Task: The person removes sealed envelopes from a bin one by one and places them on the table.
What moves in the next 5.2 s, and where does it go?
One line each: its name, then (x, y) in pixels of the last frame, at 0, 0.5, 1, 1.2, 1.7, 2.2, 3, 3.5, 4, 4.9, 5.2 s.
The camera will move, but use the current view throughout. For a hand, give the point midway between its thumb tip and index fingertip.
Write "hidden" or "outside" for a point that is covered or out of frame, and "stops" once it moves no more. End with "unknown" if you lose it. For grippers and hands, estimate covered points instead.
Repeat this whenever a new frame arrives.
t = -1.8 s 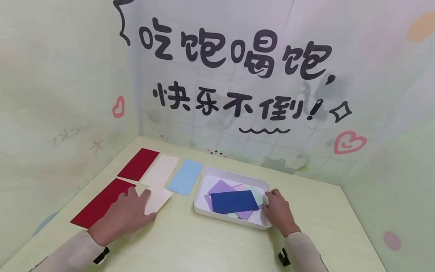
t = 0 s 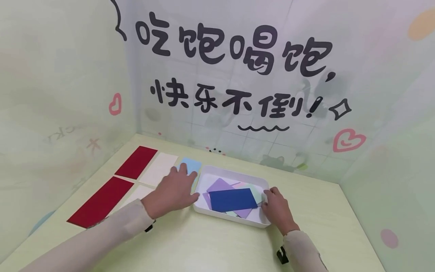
dark blue envelope: (232, 199) (232, 199) (243, 199) (243, 200) (243, 199) (242, 197) (234, 187) (213, 179) (180, 192) (166, 215) (166, 215)
left hand: (189, 184) (221, 189) (232, 202) (233, 204) (231, 204) (232, 200) (227, 188) (208, 183) (175, 193) (162, 218) (162, 219)

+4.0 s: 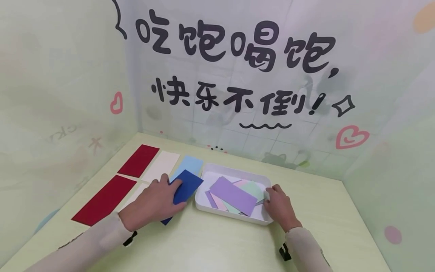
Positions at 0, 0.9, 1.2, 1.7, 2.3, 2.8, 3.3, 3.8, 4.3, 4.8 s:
dark blue envelope: (182, 190) (168, 214) (168, 213) (161, 233) stops
purple envelope: (233, 196) (233, 196) (233, 196) (233, 196) (233, 196) (233, 196) (233, 196) (233, 196) (226, 193) (222, 192)
left hand: (177, 192) (164, 216) (165, 218) (174, 203) (203, 174) (200, 173) stops
right hand: (261, 195) (260, 195) (260, 195) (260, 195) (261, 195) (260, 195) (260, 190) (235, 187) (218, 193) (217, 198)

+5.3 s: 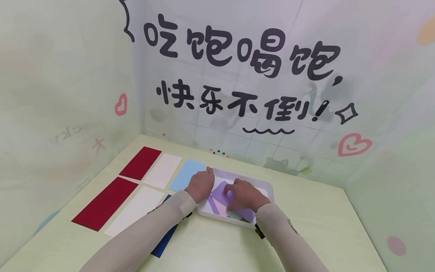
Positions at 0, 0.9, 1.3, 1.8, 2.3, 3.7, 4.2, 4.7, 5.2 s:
purple envelope: (224, 195) (231, 186) (232, 182) (225, 182) (224, 179) (285, 192) (280, 193) stops
right hand: (220, 202) (225, 192) (226, 188) (217, 188) (217, 185) (274, 188) (272, 192) (274, 188) (253, 182)

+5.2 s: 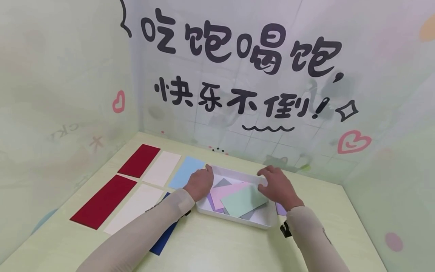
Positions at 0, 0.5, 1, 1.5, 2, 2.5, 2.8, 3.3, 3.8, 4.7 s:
mint green envelope: (243, 201) (239, 203) (239, 203) (236, 199) (236, 200) (236, 189) (246, 180) (280, 177) (303, 191) (302, 194)
right hand: (252, 180) (233, 203) (233, 206) (231, 202) (233, 204) (233, 194) (241, 188) (272, 183) (294, 194) (293, 198)

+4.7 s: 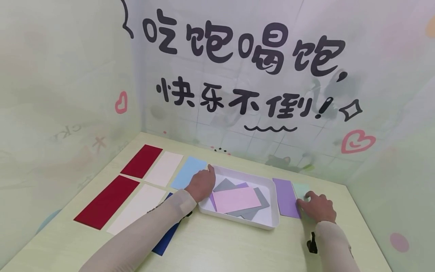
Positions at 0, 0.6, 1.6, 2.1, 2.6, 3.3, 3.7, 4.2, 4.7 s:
mint green envelope: (304, 196) hidden (306, 205) stops
pink envelope: (237, 199) (237, 199) (233, 201) (233, 201) (234, 197) (253, 181) (279, 180) (314, 188) (327, 199)
right hand: (296, 198) (277, 180) (227, 202) (227, 204) (229, 199) (250, 185) (275, 185) (306, 192) (321, 201)

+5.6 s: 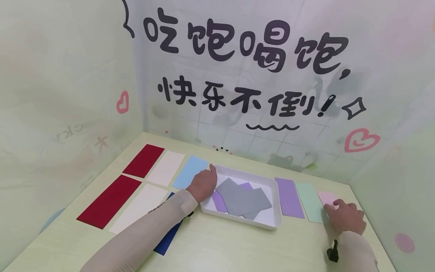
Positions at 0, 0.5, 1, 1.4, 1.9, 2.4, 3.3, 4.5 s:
pink envelope: (331, 203) (337, 212) stops
gray envelope: (247, 202) (247, 202) (247, 202) (243, 204) (243, 204) (242, 202) (258, 189) (298, 238)
right hand: (324, 203) (291, 183) (248, 191) (237, 206) (237, 206) (235, 205) (253, 194) (287, 241)

